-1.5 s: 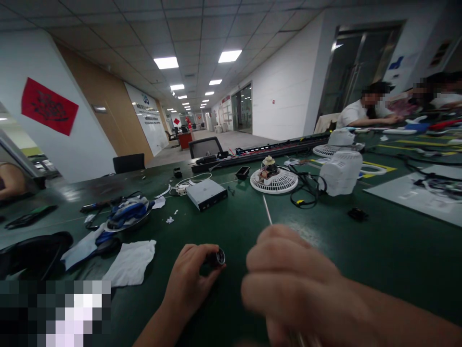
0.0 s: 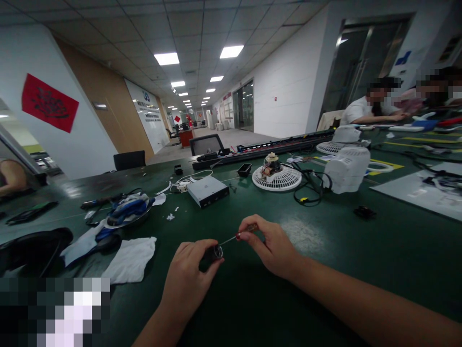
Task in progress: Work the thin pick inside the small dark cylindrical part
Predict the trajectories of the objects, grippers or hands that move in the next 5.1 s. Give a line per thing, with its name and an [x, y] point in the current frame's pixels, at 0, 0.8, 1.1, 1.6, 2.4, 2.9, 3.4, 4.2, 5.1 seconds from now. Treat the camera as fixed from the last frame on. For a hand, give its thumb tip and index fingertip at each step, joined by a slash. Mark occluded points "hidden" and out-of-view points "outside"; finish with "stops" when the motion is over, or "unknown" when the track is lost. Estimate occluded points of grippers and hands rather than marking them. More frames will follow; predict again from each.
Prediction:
small dark cylinder with silver rim: [214, 254] [211, 255] [210, 254] [215, 256] [216, 258] [214, 253] [206, 253] [220, 263] [206, 250]
thin metal pick with reddish handle: [239, 236] [239, 237] [239, 235] [241, 240] [238, 244] [259, 233] [272, 228] [258, 227] [263, 230]
left hand: [216, 261]/[218, 246] [216, 261]/[217, 245] [216, 258]/[216, 244] [218, 261]/[221, 244] [220, 262]/[222, 245] [209, 257]/[220, 244] [204, 255]/[212, 242] [226, 269]/[230, 252] [212, 249]/[205, 238]
right hand: [241, 235]/[239, 235] [240, 234]/[240, 234] [242, 232]/[242, 233] [243, 233]/[243, 236] [240, 241]/[240, 241] [247, 232]/[244, 235] [234, 261]/[232, 249] [229, 262]/[226, 262] [232, 262]/[225, 256]

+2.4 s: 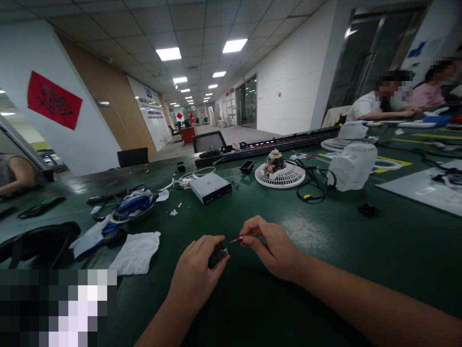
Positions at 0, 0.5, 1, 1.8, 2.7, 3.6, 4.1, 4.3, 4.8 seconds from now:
small dark cylinder with silver rim: [219, 253] [217, 248] [209, 247] [223, 257] [209, 245] [218, 250] [216, 246] [215, 248] [213, 252]
thin metal pick with reddish handle: [241, 239] [262, 229] [275, 225] [260, 223] [266, 226] [267, 214] [267, 215] [268, 215] [263, 224]
left hand: [222, 257]/[225, 240] [212, 252]/[223, 239] [207, 250]/[214, 237] [229, 264]/[233, 247] [215, 244]/[208, 233] [221, 251]/[219, 236] [210, 250]/[222, 238] [207, 251]/[225, 242] [205, 255]/[222, 242]
right hand: [243, 236]/[243, 237] [250, 227]/[247, 230] [237, 255]/[235, 244] [231, 256]/[229, 257] [234, 257]/[228, 251] [234, 241]/[231, 238] [236, 242]/[233, 241] [236, 241]/[233, 238] [240, 254]/[232, 256]

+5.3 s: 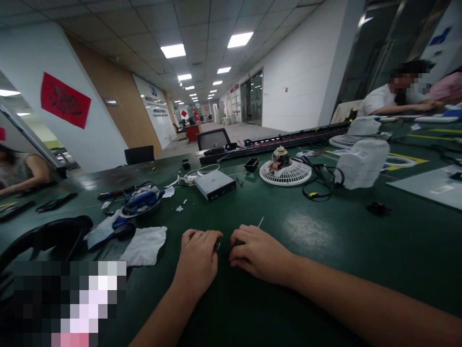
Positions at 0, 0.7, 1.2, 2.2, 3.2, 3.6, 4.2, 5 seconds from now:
small dark cylinder with silver rim: [217, 246] [227, 247] [224, 241] [228, 248] [232, 252] [217, 233] [176, 227] [218, 238]
thin metal pick with reddish handle: [260, 223] [263, 214] [263, 214] [265, 215] [268, 217] [271, 214] [268, 222] [262, 238]
left hand: [209, 250]/[224, 238] [226, 251]/[234, 236] [225, 248]/[229, 229] [228, 253]/[234, 235] [232, 257]/[238, 246] [219, 239]/[211, 221] [185, 223]/[173, 216] [220, 245]/[222, 227]
right hand: [234, 263]/[232, 263] [237, 249]/[233, 250] [240, 255]/[225, 247] [238, 247]/[231, 249] [241, 249]/[239, 247] [242, 239]/[234, 230] [251, 231]/[242, 221] [251, 240]/[242, 234]

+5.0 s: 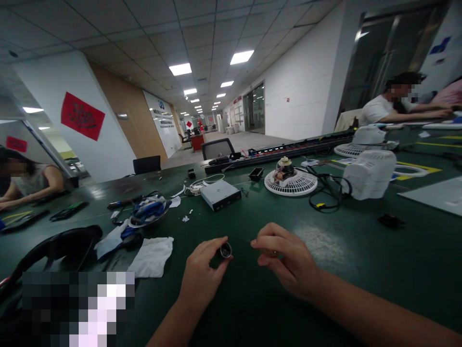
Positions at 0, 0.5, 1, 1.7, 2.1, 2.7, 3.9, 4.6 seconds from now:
small dark cylinder with silver rim: [224, 251] [227, 252] [228, 253] [234, 269] [234, 268] [235, 267] [232, 262] [238, 271]
thin metal pick with reddish handle: [270, 252] [254, 249] [255, 250] [275, 235] [277, 233] [274, 231] [259, 237] [258, 251]
left hand: [227, 257]/[228, 239] [229, 258]/[231, 241] [230, 259]/[232, 241] [242, 271]/[246, 250] [245, 272]/[247, 250] [241, 270]/[245, 249] [238, 264]/[239, 242] [241, 271]/[247, 252]
right hand: [259, 253]/[249, 248] [259, 251]/[256, 250] [258, 256]/[254, 255] [241, 268]/[241, 269] [242, 267]/[245, 267] [243, 267]/[246, 268] [270, 225]/[263, 228] [257, 241]/[253, 246]

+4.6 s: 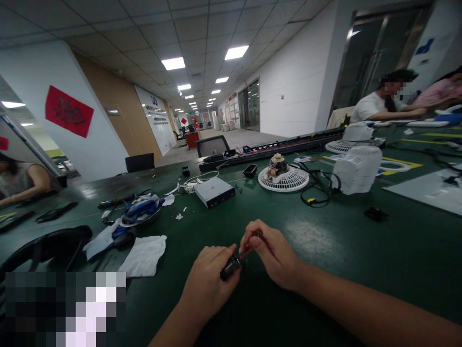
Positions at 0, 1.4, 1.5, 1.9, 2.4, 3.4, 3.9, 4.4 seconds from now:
small dark cylinder with silver rim: [230, 267] [223, 258] [224, 258] [228, 261] [230, 265] [232, 269] [230, 264] [220, 247]
thin metal pick with reddish handle: [250, 247] [252, 246] [252, 246] [265, 225] [261, 228] [249, 247] [271, 226] [268, 242]
left hand: [234, 267]/[239, 249] [226, 261]/[231, 240] [228, 260]/[232, 238] [235, 265]/[236, 240] [239, 269]/[240, 241] [233, 269]/[244, 247] [234, 264]/[240, 244] [223, 252]/[222, 228]
right hand: [248, 237]/[245, 242] [244, 255]/[234, 249] [241, 252]/[234, 250] [237, 257]/[230, 260] [245, 260]/[238, 267] [243, 260]/[240, 253] [237, 255]/[236, 245] [260, 248]/[247, 239]

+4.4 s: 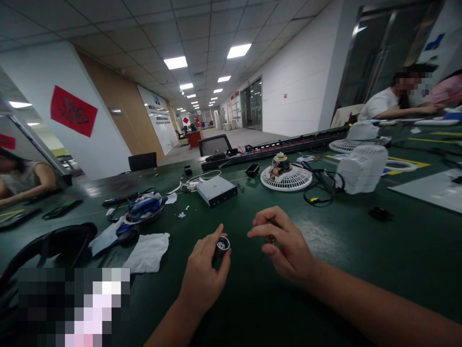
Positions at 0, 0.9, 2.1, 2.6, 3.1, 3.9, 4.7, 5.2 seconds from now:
small dark cylinder with silver rim: [222, 245] [226, 250] [228, 251] [229, 250] [228, 255] [228, 257] [233, 251] [235, 257]
thin metal pick with reddish handle: [271, 240] [257, 239] [251, 236] [248, 246] hidden hidden [260, 239] [271, 223]
tiny dark insert: hidden hidden hidden hidden hidden [261, 244] [241, 247] hidden
left hand: [226, 250]/[224, 226] [229, 255]/[230, 230] [231, 254]/[233, 236] [230, 254]/[235, 239] [224, 261]/[233, 244] [225, 261]/[234, 245] [233, 255]/[235, 241] [234, 260]/[240, 246]
right hand: [263, 245]/[250, 237] [268, 244]/[254, 240] [257, 229]/[251, 233] [252, 245]/[247, 247] [252, 228]/[249, 232] [273, 220]/[274, 222] [244, 248]/[241, 248] [240, 253]/[239, 260]

